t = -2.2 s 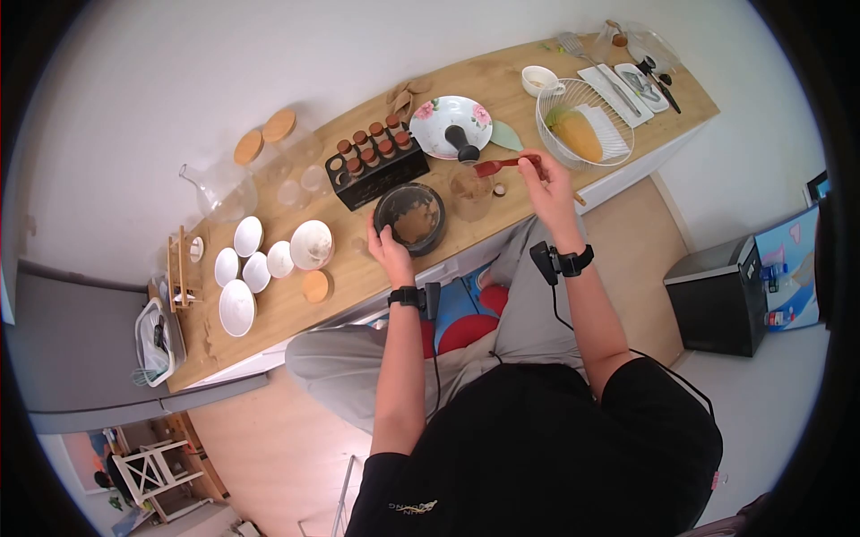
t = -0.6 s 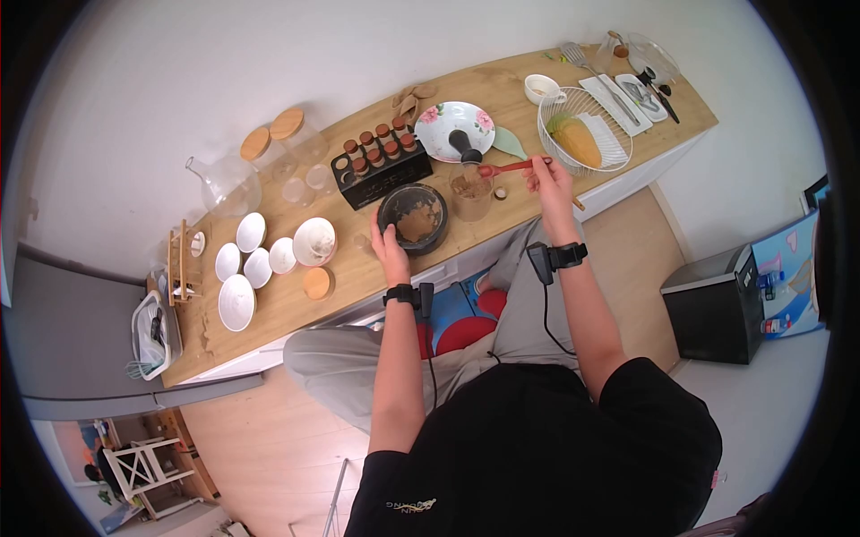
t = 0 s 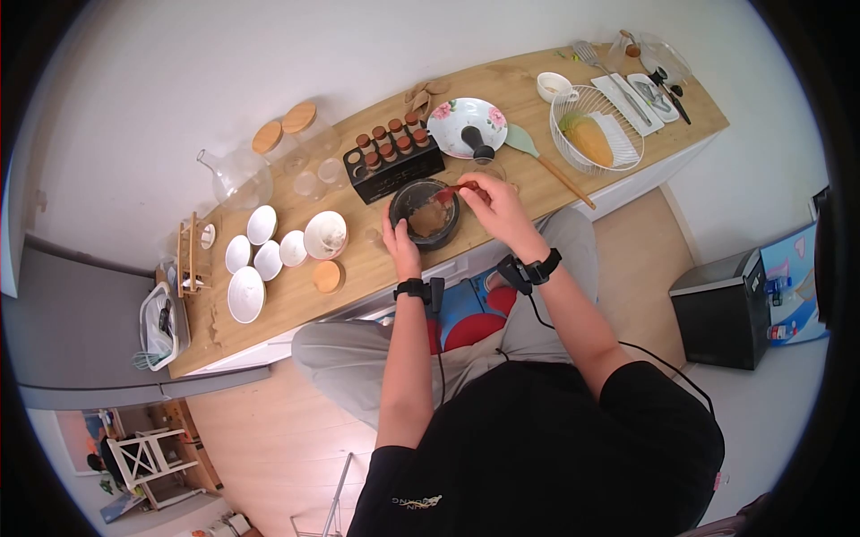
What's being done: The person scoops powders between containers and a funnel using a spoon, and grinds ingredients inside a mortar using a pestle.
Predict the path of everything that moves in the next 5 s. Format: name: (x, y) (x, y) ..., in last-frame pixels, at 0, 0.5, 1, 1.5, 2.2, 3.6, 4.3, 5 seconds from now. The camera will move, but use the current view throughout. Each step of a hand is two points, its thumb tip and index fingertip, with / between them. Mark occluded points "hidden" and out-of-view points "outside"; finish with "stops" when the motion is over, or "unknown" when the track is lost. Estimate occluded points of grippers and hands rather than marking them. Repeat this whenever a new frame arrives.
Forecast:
red spoon: (454, 191) (503, 165) (502, 175) (506, 172) (523, 157) (500, 172) (503, 171) (478, 173)
right hand: (466, 189)/(464, 182) (520, 150)/(518, 151) (517, 160)/(514, 165) (524, 158)/(518, 163) (544, 143)/(538, 149) (516, 158)/(513, 161) (523, 157)/(518, 161) (502, 154)/(498, 159)

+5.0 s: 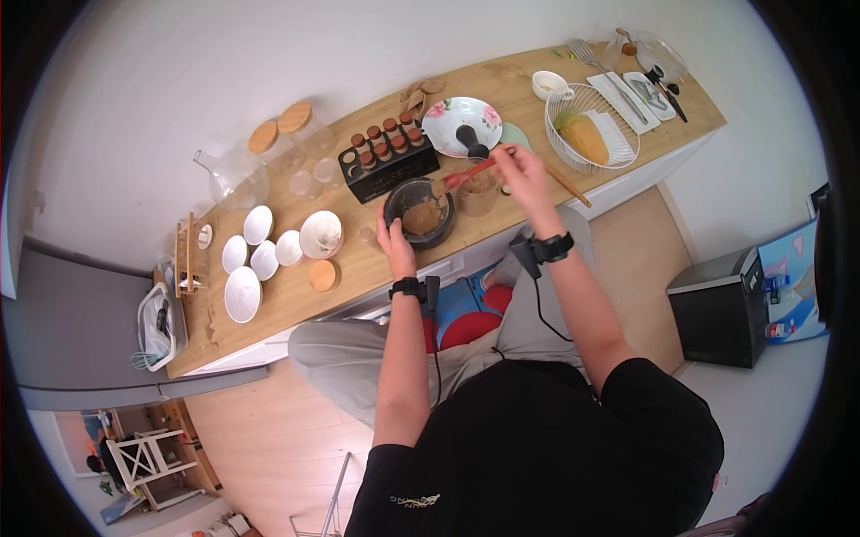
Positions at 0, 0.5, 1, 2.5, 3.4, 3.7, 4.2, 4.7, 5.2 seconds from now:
red spoon: (472, 172) (477, 163) (499, 163) (491, 168) stops
black pestle: (472, 142) (472, 142) (472, 142) (467, 139) (581, 108) (546, 180) (535, 199) (511, 215) (473, 222)
right hand: (496, 152)/(492, 158) (496, 152)/(495, 151) (519, 149)/(517, 150) (480, 159)/(470, 144) (592, 111)/(602, 106) (559, 179)/(572, 169) (546, 198)/(559, 187) (520, 215)/(531, 202) (475, 220)/(486, 203)

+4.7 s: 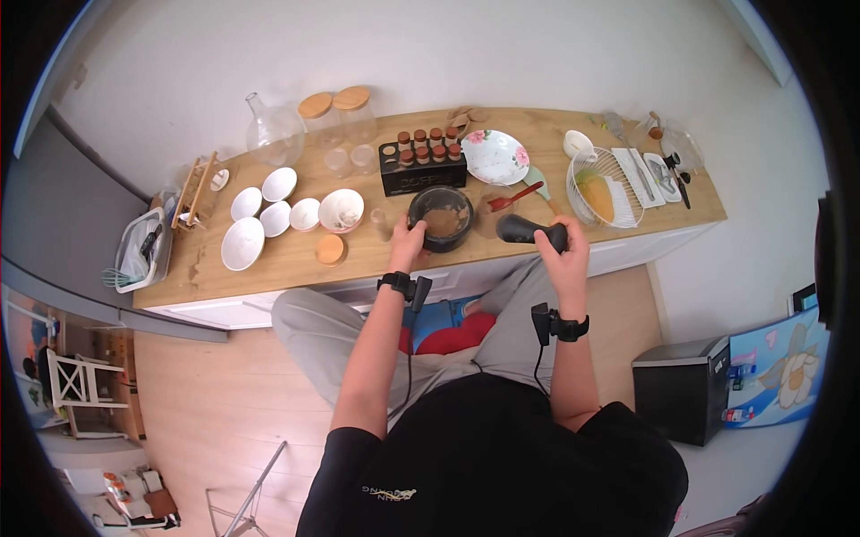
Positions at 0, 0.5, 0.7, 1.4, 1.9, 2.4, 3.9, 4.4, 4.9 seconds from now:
black pestle: (531, 232) (495, 230) (461, 213) (421, 205) (427, 223) (428, 201) (436, 213) (458, 215) (441, 216)
left hand: (422, 222)/(415, 211) (412, 220)/(408, 210) (409, 219)/(406, 211) (404, 214)/(404, 202) (405, 215)/(406, 202) (405, 215)/(405, 202) (413, 210)/(414, 192) (464, 223)/(467, 202) (443, 215)/(440, 206)
right hand: (538, 234)/(550, 226) (500, 229)/(512, 218) (463, 215)/(474, 202) (416, 195)/(424, 184) (424, 222)/(433, 212) (422, 193)/(433, 181) (430, 219)/(436, 199) (473, 230)/(472, 215) (472, 219)/(473, 209)

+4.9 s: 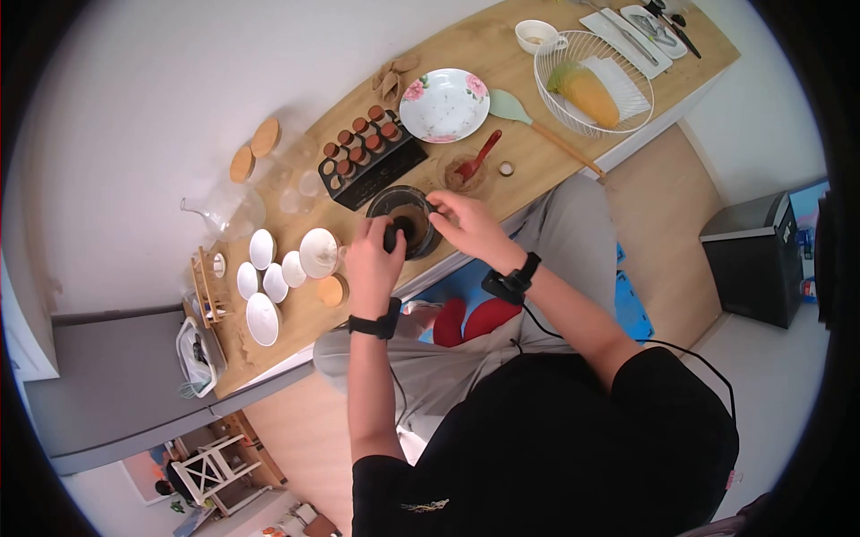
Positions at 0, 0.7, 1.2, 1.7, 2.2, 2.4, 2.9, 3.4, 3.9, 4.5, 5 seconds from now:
black pestle: (396, 234) (396, 232) (393, 212) (408, 232) (387, 217) (400, 231) (394, 213) (415, 222) (402, 209) (408, 206) (402, 226)
left hand: (398, 231)/(390, 223) (394, 227)/(388, 226) (393, 195)/(388, 198) (416, 228)/(409, 227) (383, 206)/(375, 209) (398, 225)/(392, 225) (394, 198)/(390, 196) (422, 210)/(418, 209) (401, 192)/(393, 194) (417, 194)/(409, 197) (395, 211)/(389, 217)
right hand: (434, 216)/(433, 200) (410, 187)/(407, 188) stops

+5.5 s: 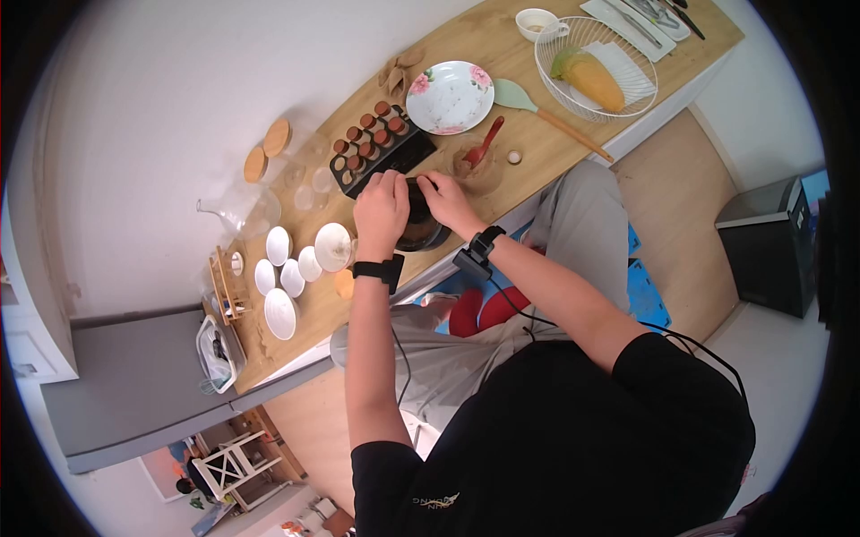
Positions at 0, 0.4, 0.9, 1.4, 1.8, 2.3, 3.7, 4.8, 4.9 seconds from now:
left hand: (403, 177)/(400, 183) (402, 207)/(401, 209) (408, 185)/(406, 188) (413, 211)/(411, 210) (434, 189)/(433, 182) (420, 168)/(416, 173) (406, 188)/(404, 188) (391, 195)/(390, 197) (392, 203)/(390, 204)

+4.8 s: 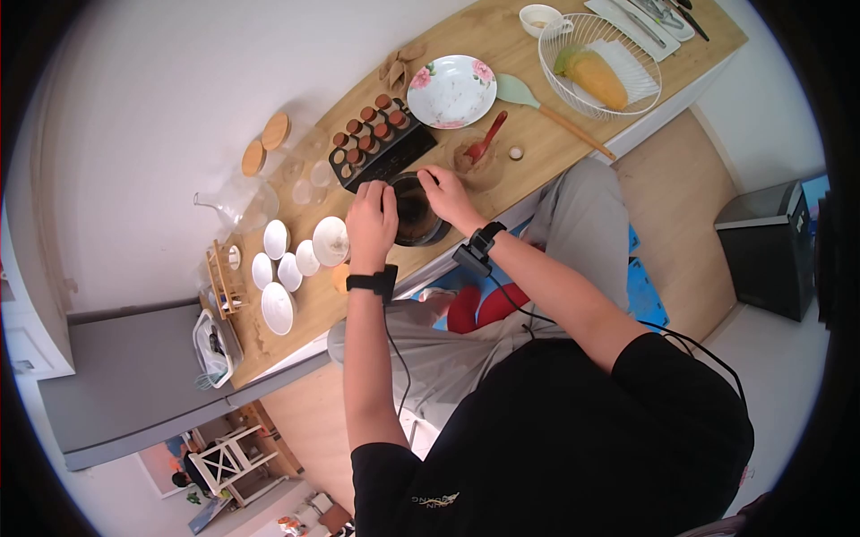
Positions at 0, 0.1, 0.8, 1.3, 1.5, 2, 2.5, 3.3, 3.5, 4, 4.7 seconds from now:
left hand: (391, 189)/(390, 191) (392, 198)/(390, 198) (411, 176)/(408, 175) (411, 204)/(408, 200) (429, 194)/(425, 189) (406, 173)/(404, 174) (431, 199)/(426, 197) (424, 201)/(418, 196) (415, 180)/(410, 175) (416, 217)/(409, 208) (399, 193)/(393, 181)

